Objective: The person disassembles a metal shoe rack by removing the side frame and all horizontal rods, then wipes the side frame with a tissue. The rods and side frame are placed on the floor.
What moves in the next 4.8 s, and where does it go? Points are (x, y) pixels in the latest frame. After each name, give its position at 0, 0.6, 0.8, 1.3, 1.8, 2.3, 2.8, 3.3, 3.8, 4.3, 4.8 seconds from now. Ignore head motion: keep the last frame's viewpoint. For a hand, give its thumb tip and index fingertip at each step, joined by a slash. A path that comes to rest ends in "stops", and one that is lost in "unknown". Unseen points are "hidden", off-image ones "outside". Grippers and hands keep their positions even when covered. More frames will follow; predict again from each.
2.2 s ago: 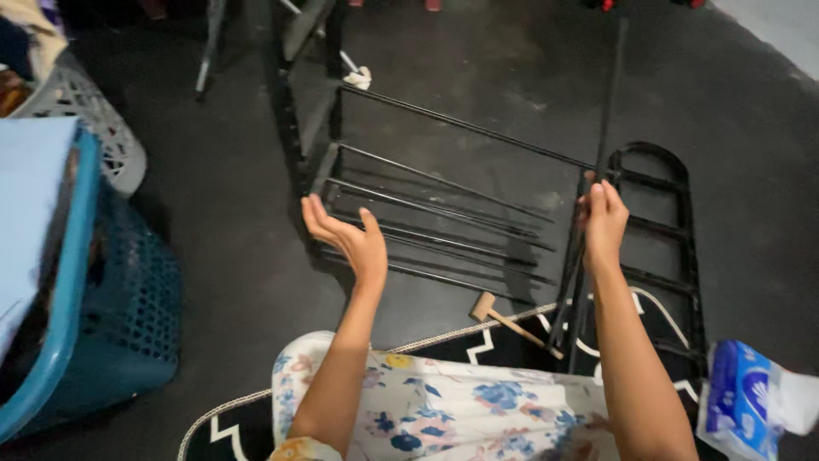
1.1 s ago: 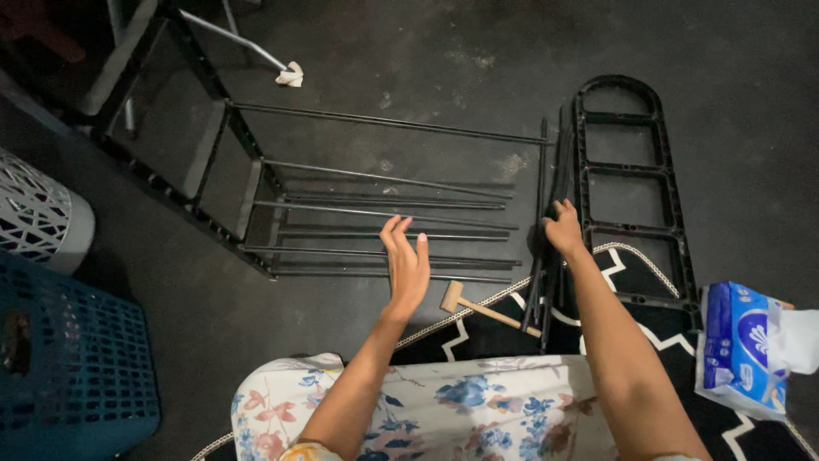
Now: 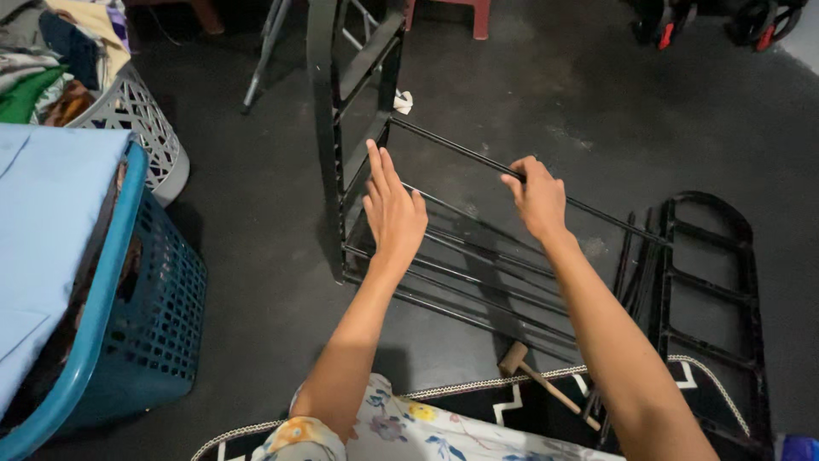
black arched side frame: (358, 109) (362, 109) (354, 119) (354, 119) (354, 119) (354, 119) (391, 138) (406, 137) (403, 135) (389, 128) (369, 120)
thin black metal rod: (527, 179) (558, 202) (614, 210) (626, 287) (620, 301) hidden hidden hidden hidden hidden hidden
thin black metal rod: (461, 295) (461, 295) (461, 295) (461, 295) (461, 295) (461, 295) (494, 294) (510, 306) (515, 303) (551, 304) (658, 268)
left hand: (415, 193)/(379, 151) (409, 190)/(381, 147) (421, 207)/(410, 166) (482, 270)/(486, 240) (459, 283)/(467, 261) (357, 262)/(342, 247) (371, 243)/(358, 236) (381, 248)/(369, 236) (381, 247)/(370, 236) (372, 245)/(360, 236) (410, 263)/(408, 248)
right hand: (502, 179)/(515, 170) (556, 197)/(551, 201) (612, 213)/(609, 202) (631, 287)/(637, 267) (616, 310)/(631, 286) (495, 289)/(492, 270) (467, 282)/(472, 273) (479, 285)/(479, 287) (481, 282)/(481, 278) (529, 280)/(529, 280) (640, 272)/(664, 255)

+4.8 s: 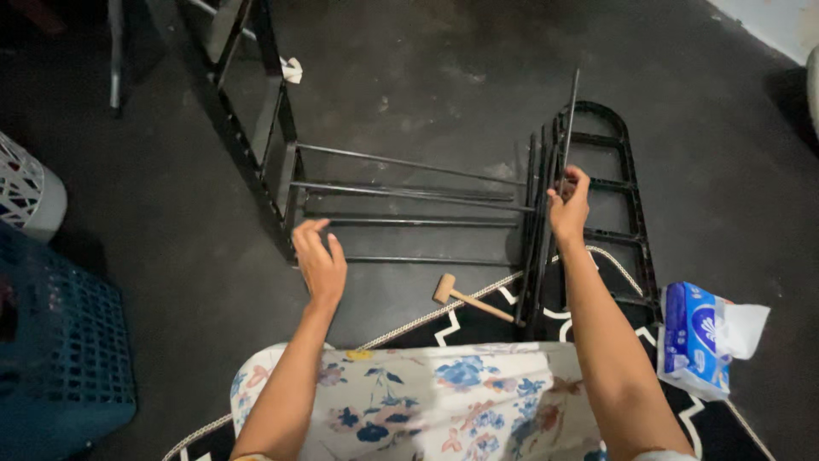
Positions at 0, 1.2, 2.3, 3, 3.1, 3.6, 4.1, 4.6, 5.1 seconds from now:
black arched side frame: (243, 96) (270, 93) (254, 88) (233, 85) (233, 85) (233, 85) (256, 99) (260, 100) (233, 96)
thin black metal rod: (412, 196) (410, 215) (492, 190) (560, 219) (551, 220) hidden hidden hidden hidden
thin black metal rod: (412, 164) (412, 164) (412, 164) (412, 164) (412, 164) (412, 164) (415, 180) (421, 189) (502, 200)
left hand: (331, 236)/(325, 222) (305, 226)/(282, 228) (293, 228)/(260, 225) (344, 241)/(336, 223) (344, 241)/(339, 224) (334, 236)/(328, 219) (292, 231)/(272, 237) (283, 227)/(266, 225) (283, 225)/(253, 222)
right hand: (553, 193)/(570, 173) (410, 218)/(416, 199) (509, 194)/(507, 170) (556, 230)/(556, 207) (551, 233)/(549, 209) (535, 224)/(538, 199) (424, 190)/(433, 171) (433, 184)/(435, 186) (504, 189)/(504, 190)

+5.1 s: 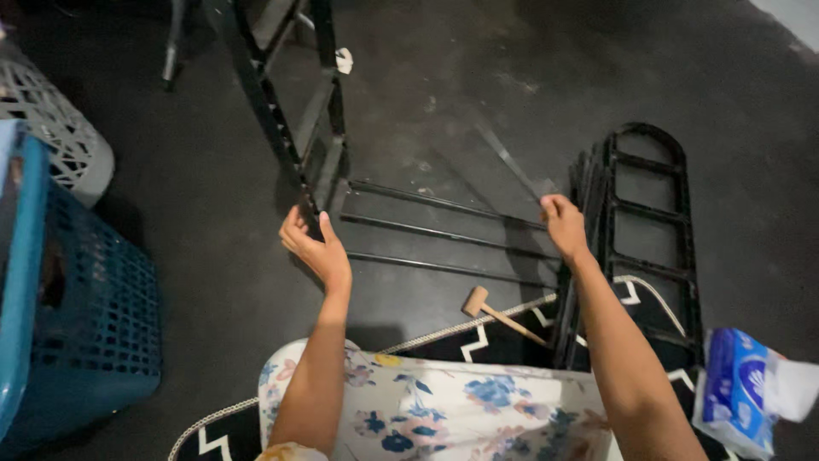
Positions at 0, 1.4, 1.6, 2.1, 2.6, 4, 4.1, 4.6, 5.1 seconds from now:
black arched side frame: (292, 83) (304, 98) (312, 97) (266, 91) (288, 101) (303, 103) (298, 99) (302, 104) (290, 98)
thin black metal rod: (450, 237) (450, 237) (450, 237) (450, 237) (445, 239) (561, 246) (574, 252) hidden hidden
left hand: (323, 215)/(295, 209) (344, 237)/(326, 236) (340, 221)/(310, 212) (300, 209)/(283, 206) (306, 209)/(288, 203) (318, 216)/(297, 209) (318, 218)/(297, 210) (332, 234)/(297, 229) (406, 252)/(394, 238)
right hand: (545, 200)/(544, 201) (487, 278)/(490, 262) (493, 280)/(499, 266) (522, 278)/(544, 259) (486, 272)/(490, 256) (562, 251)/(571, 234) (565, 259)/(577, 237) (538, 260)/(553, 238) (481, 230)/(486, 207)

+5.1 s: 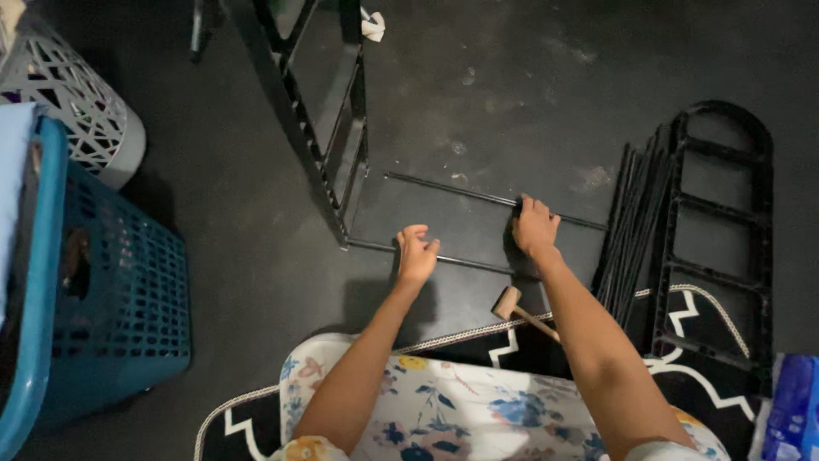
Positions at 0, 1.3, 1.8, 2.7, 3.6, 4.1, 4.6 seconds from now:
black arched side frame: (316, 70) (316, 70) (316, 70) (297, 95) (479, 138) (479, 156) (501, 191)
thin black metal rod: (496, 200) (651, 253) hidden hidden hidden hidden hidden
thin black metal rod: (461, 261) (464, 261) (464, 261) (495, 253) (632, 258) hidden hidden
left hand: (433, 242)/(421, 227) (421, 242)/(413, 229) (382, 227)/(382, 216) (338, 201)/(322, 194) (413, 224)/(399, 208) (425, 231)/(411, 218) (468, 243)/(458, 229)
right hand: (516, 220)/(524, 195) (620, 244)/(640, 226) (566, 256)/(579, 233) (522, 255)/(523, 245) (619, 261)/(642, 234) (606, 262)/(634, 241) (546, 271)/(555, 252)

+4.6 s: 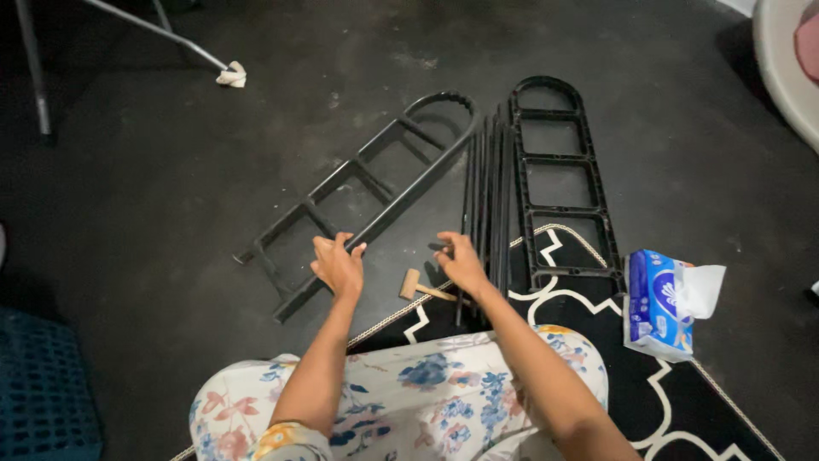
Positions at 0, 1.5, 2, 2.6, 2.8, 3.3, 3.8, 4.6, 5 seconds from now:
black arched side frame: (365, 192) (324, 198) (311, 199) stops
black arched side frame: (561, 182) (532, 171) (471, 136) (400, 160) (399, 162) (399, 169) stops
small wooden mallet: (429, 291) (429, 291) (429, 291) (429, 291) (429, 291) (429, 291) (430, 293) (523, 231) (510, 234)
left hand: (363, 247)/(349, 237) (358, 245)/(349, 236) (361, 240)/(348, 229) (347, 244)/(334, 233) (348, 248)/(334, 236) (347, 233)/(339, 228) (374, 261)/(367, 239) (361, 275)/(363, 234) (370, 262)/(369, 230)
right hand: (439, 254)/(442, 235) (496, 239)/(503, 213) (445, 216)/(452, 184) (365, 222)/(370, 192) (362, 229)/(370, 201) (388, 247)/(385, 231) (434, 300)/(438, 293) (521, 234)/(530, 225) (512, 243)/(515, 225)

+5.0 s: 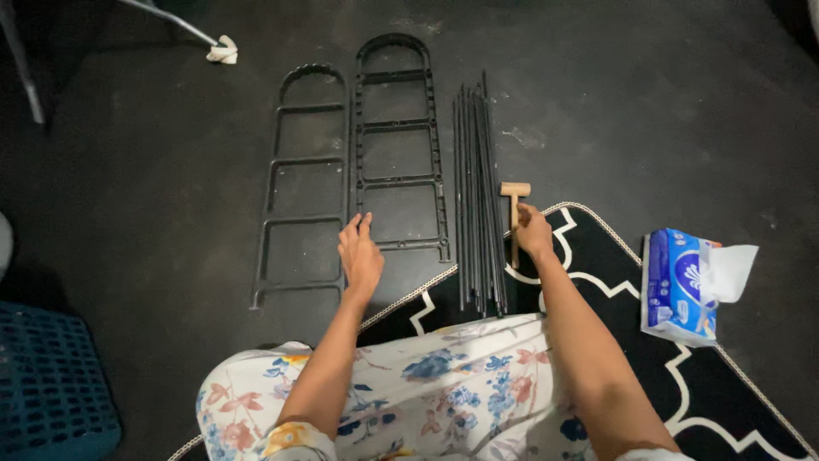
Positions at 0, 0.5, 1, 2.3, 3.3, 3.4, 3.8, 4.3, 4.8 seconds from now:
black arched side frame: (307, 179) (307, 179) (307, 179) (307, 179) (305, 184) (307, 185) (299, 180) (296, 105) (378, 130)
blue tissue pack: (680, 286) (680, 286) (666, 284) (579, 231) stops
white tissue sheet: (727, 273) (727, 273) (727, 273) (616, 182) (394, 265) (390, 266) (356, 255) (327, 217) (395, 232)
left hand: (369, 249)/(367, 215) (453, 229)/(457, 205) (506, 235)/(509, 214) (455, 240)/(457, 221) (353, 278)/(332, 263) (349, 274)/(331, 262) (328, 235)/(310, 238) (353, 245)/(336, 239) (377, 246)/(374, 245)
right hand: (517, 224)/(520, 206) (564, 222)/(576, 201) (609, 252)/(641, 247) (599, 196)/(609, 176) (412, 263)/(404, 224) (412, 269)/(401, 229) (393, 251)/(374, 218) (350, 207)/(365, 173) (416, 206)/(422, 179)

